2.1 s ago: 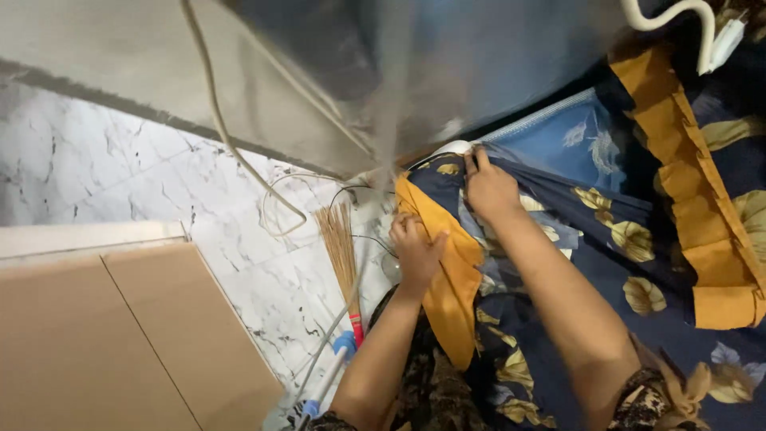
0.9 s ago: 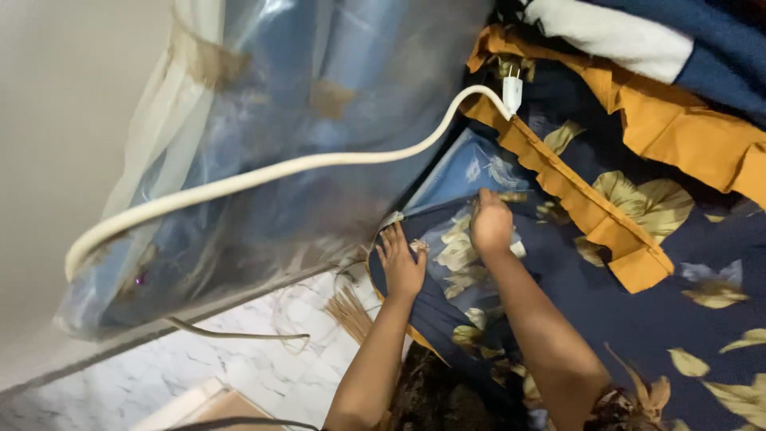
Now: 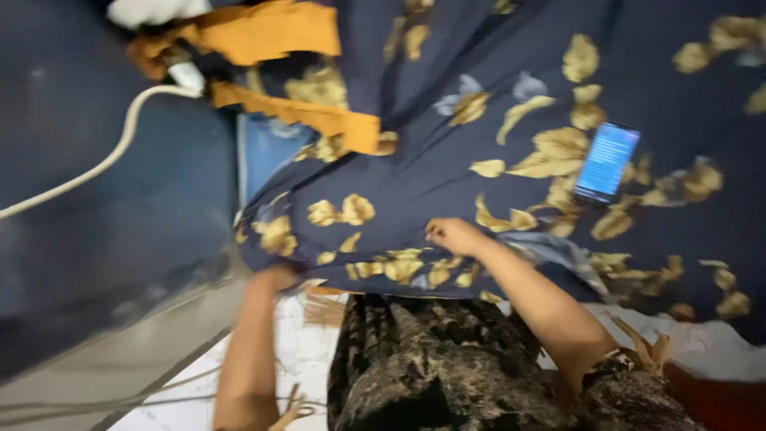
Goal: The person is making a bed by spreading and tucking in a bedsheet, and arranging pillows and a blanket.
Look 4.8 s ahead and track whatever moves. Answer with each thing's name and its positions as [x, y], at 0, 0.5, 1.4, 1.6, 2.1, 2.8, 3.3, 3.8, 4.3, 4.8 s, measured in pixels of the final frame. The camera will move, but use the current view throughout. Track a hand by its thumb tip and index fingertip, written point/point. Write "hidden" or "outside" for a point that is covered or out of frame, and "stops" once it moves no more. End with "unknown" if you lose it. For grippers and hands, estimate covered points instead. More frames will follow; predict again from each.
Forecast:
navy leaf-print bedsheet with orange ruffle: [503, 156] [557, 171] [608, 154] [651, 145] outside outside outside outside outside outside
left hand: [309, 274]/[313, 259] [504, 276]/[500, 233] [548, 311]/[542, 300] [636, 318]/[635, 306] outside outside outside outside outside outside
right hand: [428, 238]/[427, 234] [581, 277]/[581, 242] [747, 366]/outside outside outside outside outside outside outside outside

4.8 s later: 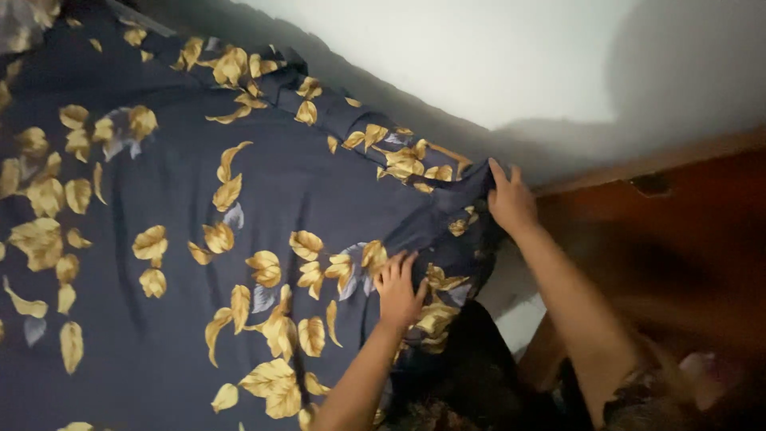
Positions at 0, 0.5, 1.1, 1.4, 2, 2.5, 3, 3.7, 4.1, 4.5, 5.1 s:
navy leaf-print bedsheet with orange ruffle: [221, 233] [220, 263] [217, 356] [225, 414] outside outside outside outside outside outside outside
left hand: [427, 282]/[415, 256] [458, 198]/[457, 200] [433, 287]/[430, 282] [348, 391]/[342, 382] outside outside outside outside outside outside outside
right hand: [492, 194]/[492, 164] [488, 146]/[488, 148] [425, 195]/[427, 180] [434, 193]/[433, 182] outside outside outside outside outside outside outside

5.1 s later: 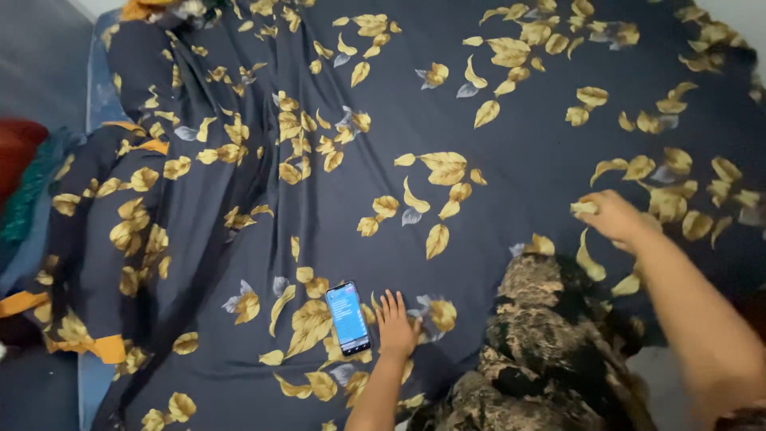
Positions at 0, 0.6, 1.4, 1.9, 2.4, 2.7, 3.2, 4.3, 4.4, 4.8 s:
navy leaf-print bedsheet with orange ruffle: [383, 198] [411, 140] [447, 50] outside outside outside outside outside outside outside
left hand: [421, 318]/[395, 290] [454, 261]/[420, 239] [467, 87]/[450, 69] [457, 18]/[422, 20] [457, 17]/[421, 14] outside outside outside outside outside
right hand: [576, 215]/[581, 198] [560, 205]/[561, 195] [548, 67]/[553, 58] outside outside outside outside outside outside outside

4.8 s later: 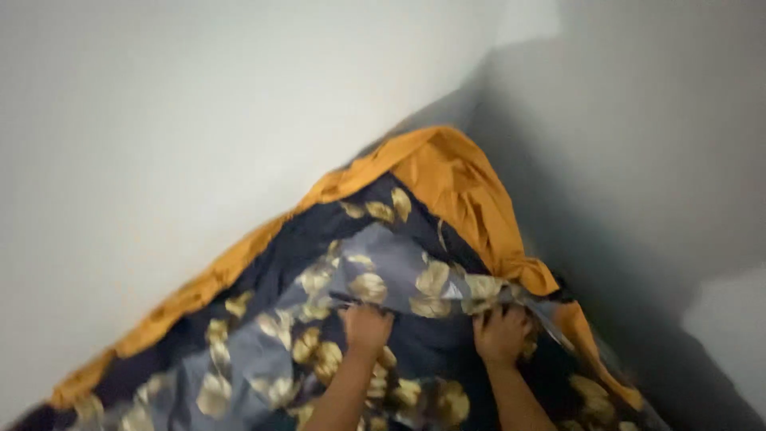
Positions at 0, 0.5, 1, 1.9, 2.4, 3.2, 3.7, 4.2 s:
navy leaf-print bedsheet with orange ruffle: [383, 317] [444, 321] [477, 415] outside outside outside outside outside
left hand: [390, 305]/[378, 280] [414, 251]/[410, 237] [445, 322]/[428, 292] outside outside outside outside outside
right hand: [479, 314]/[499, 305] [498, 303]/[512, 296] [543, 364]/[553, 339] outside outside outside outside outside

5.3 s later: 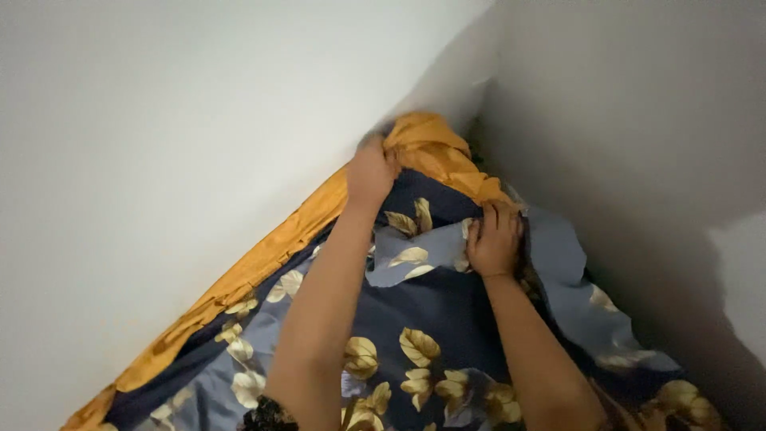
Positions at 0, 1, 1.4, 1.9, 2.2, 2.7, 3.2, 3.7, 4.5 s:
navy leaf-print bedsheet with orange ruffle: [401, 311] [404, 308] [413, 302] [418, 287] [423, 292] [406, 271] [444, 303] [481, 362] outside
left hand: [397, 155]/[388, 145] [420, 161]/[405, 137] [423, 156]/[413, 128] [411, 179]/[404, 159] [432, 176]/[409, 150] [405, 168]/[394, 140] [376, 185]/[361, 160] [393, 182]/[376, 168] [619, 344]/[610, 317]
right hand: [478, 221]/[488, 203] [444, 205]/[462, 168] [441, 162]/[448, 137] [418, 153]/[421, 134] [430, 153]/[437, 135] [488, 219]/[501, 195] [532, 342]/[560, 319] [514, 303]/[541, 283] outside

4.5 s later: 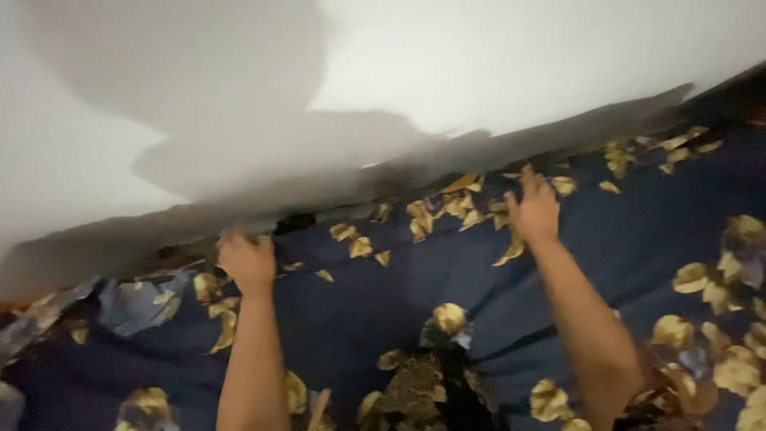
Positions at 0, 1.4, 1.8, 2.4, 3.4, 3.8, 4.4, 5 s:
navy leaf-print bedsheet with orange ruffle: [407, 299] [141, 414] outside outside outside outside outside outside
left hand: [262, 237]/[242, 231] [100, 403]/[93, 359] [84, 408]/[70, 388] outside outside outside outside outside
right hand: [506, 194]/[529, 164] [104, 356]/[86, 330] [149, 334]/[136, 313] [132, 325]/[128, 298] [144, 300]/[136, 272] [150, 397]/[129, 385] outside outside

